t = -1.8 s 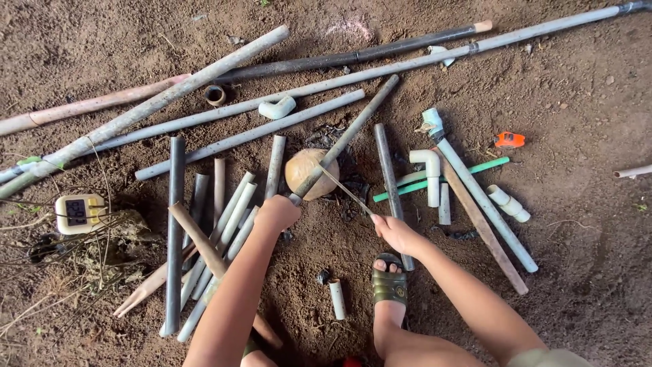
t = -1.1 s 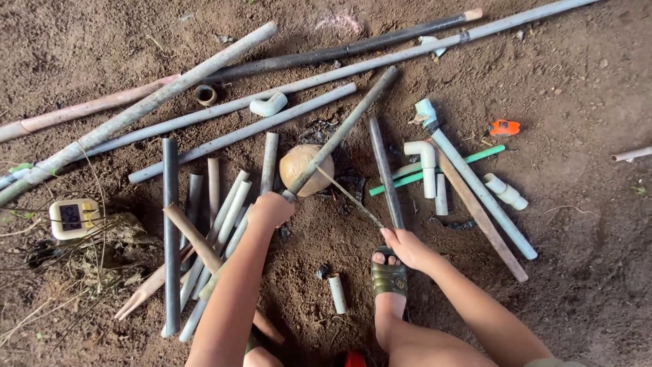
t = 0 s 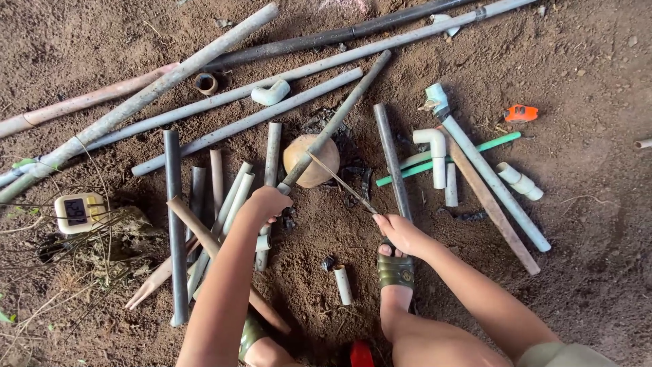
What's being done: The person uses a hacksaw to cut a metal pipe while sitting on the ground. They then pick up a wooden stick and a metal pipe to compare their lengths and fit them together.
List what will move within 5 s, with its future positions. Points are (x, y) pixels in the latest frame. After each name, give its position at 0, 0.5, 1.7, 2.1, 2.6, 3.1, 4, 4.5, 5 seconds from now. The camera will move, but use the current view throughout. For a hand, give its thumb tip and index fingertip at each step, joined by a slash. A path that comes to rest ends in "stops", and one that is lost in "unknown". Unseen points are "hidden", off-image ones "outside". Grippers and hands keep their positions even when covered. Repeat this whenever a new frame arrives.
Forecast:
long grey-green pipe: (293, 175) (297, 176) (304, 168) stops
hacksaw blade: (346, 187) (307, 153) (315, 157) (317, 158) (331, 166) (344, 182) (335, 173) (329, 166) (323, 158)
right hand: (376, 217)/(382, 240) (338, 185)/(344, 206) (350, 190)/(355, 213) (352, 192)/(358, 214) (365, 197)/(372, 220) (365, 209)/(375, 223) (368, 205)/(372, 218) (362, 196)/(367, 220) (359, 186)/(364, 212)

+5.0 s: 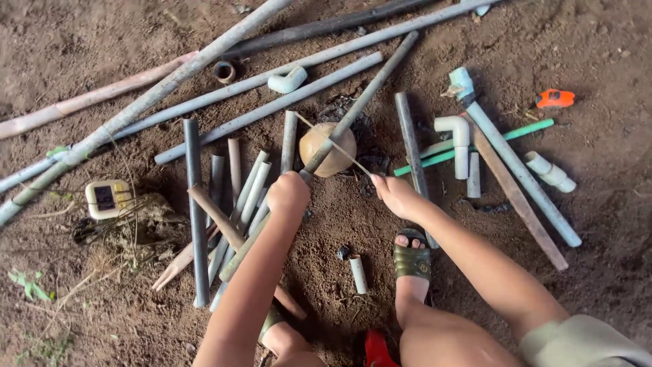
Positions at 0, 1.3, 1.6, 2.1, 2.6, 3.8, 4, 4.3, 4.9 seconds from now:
hacksaw blade: (337, 147) (366, 170) (335, 146) (334, 145) (343, 151) (327, 139) (363, 167) (358, 160) (333, 144)
left hand: (300, 181)/(292, 191) (299, 186)/(295, 192) (299, 187)/(294, 192) (303, 188)/(296, 193) (304, 190)/(300, 195) (304, 182)/(297, 193) (300, 183)/(295, 190) (292, 169)/(288, 181) (306, 180)/(300, 193)
right hand: (374, 175)/(380, 202) (394, 196)/(405, 216) (370, 174)/(377, 195) (372, 170)/(380, 192) (378, 182)/(387, 203) (359, 169)/(368, 180) (391, 195)/(396, 216) (394, 188)/(406, 215) (367, 173)/(374, 196)

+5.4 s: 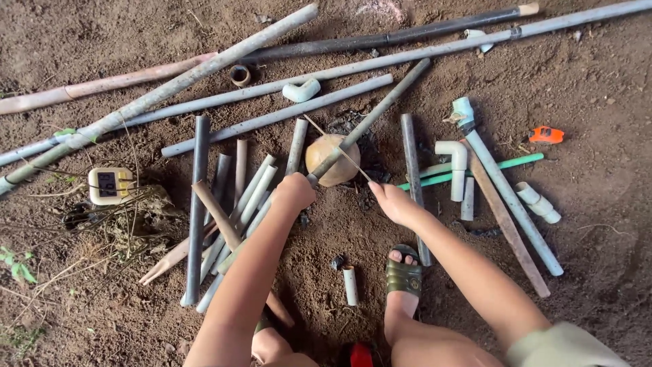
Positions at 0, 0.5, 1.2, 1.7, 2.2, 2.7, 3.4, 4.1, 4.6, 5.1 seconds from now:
hacksaw blade: (340, 150) (340, 148) (357, 165) (353, 163) (349, 158) (344, 152) (369, 181) (345, 153) (345, 154) (368, 178)
right hand: (370, 184)/(374, 201) (371, 182)/(377, 208) (390, 199)/(399, 225) (384, 197)/(395, 226) (377, 195)/(383, 218) (374, 188)/(379, 215) (392, 214)/(398, 239) (375, 190)/(378, 211) (376, 189)/(377, 206) (391, 208)/(399, 231)

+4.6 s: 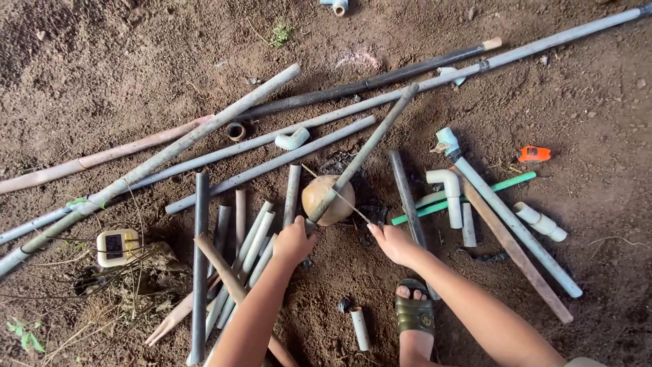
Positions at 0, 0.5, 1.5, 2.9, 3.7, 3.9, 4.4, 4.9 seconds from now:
long grey-green pipe: (325, 203) (327, 215) (313, 211) (309, 212) (313, 213) (313, 213) (314, 214) (313, 206)
hacksaw blade: (339, 196) (363, 217) (345, 201) (368, 220) (343, 200) (347, 205) (343, 201) (364, 217)
left hand: (313, 234)/(302, 232) (316, 233)/(307, 234) (308, 227)/(297, 228) (304, 221)/(297, 228) (314, 229)/(301, 234) (309, 229)/(302, 235) (308, 230)/(300, 236) (300, 226)/(293, 228)
right hand: (372, 227)/(376, 244) (389, 245)/(400, 268) (377, 230)/(382, 253) (396, 249)/(407, 272) (373, 230)/(382, 252) (377, 236)/(386, 257) (374, 231)/(381, 250) (395, 251)/(400, 274)

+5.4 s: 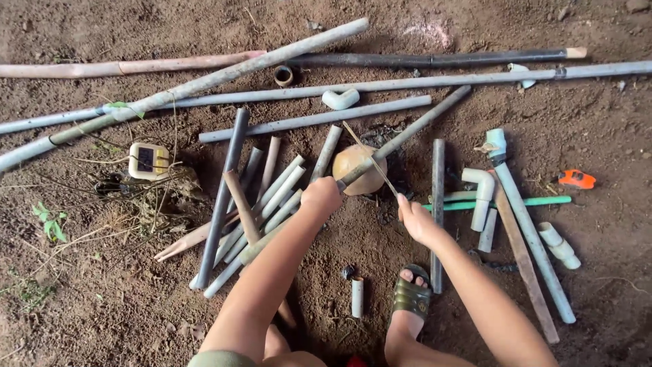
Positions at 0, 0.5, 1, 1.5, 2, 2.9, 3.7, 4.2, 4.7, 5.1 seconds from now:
hacksaw blade: (372, 161) (371, 157) (372, 156) (373, 157) (378, 164) (386, 169) (406, 193) (407, 183) (406, 163) (406, 171)
left hand: (340, 193)/(330, 195) (339, 193)/(332, 195) (342, 191)/(334, 196) (343, 192)/(333, 196) (345, 192)/(332, 194) (339, 181)/(332, 189) (350, 200)/(343, 204) (349, 189)/(335, 184) (359, 190)/(343, 196) (353, 190)/(341, 197)
right hand: (401, 193)/(399, 221) (400, 193)/(402, 220) (397, 190)/(398, 217) (399, 192)/(401, 221) (404, 202)/(400, 226) (408, 206)/(406, 228) (434, 225)/(432, 249) (430, 227)/(426, 247) (427, 214)/(417, 224) (429, 218)/(420, 227)

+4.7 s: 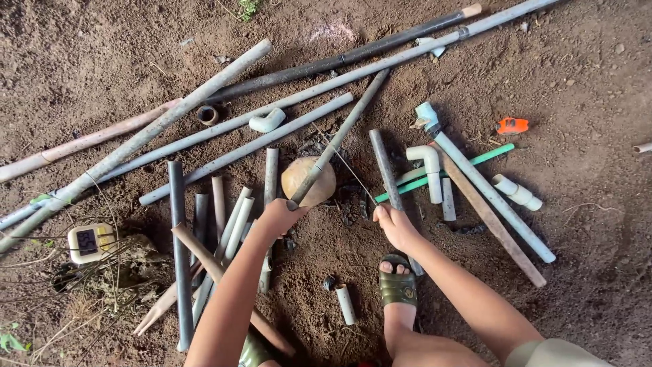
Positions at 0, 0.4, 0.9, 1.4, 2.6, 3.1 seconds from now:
long grey-green pipe: (303, 191) (302, 189) (303, 186) (302, 182) (318, 187) (307, 183)
hacksaw blade: (346, 166) (348, 174) (337, 188) (351, 185) (345, 186) (362, 183)
left hand: (305, 207)/(294, 217) (301, 209)/(291, 219) (299, 204)/(292, 203) (308, 193)/(293, 191) (310, 207)/(306, 227) (307, 209)/(287, 209)
right hand: (380, 209)/(375, 221) (381, 213)/(378, 223) (376, 222)/(382, 231) (380, 214)/(383, 226) (381, 217)/(375, 240) (394, 217)/(385, 231)

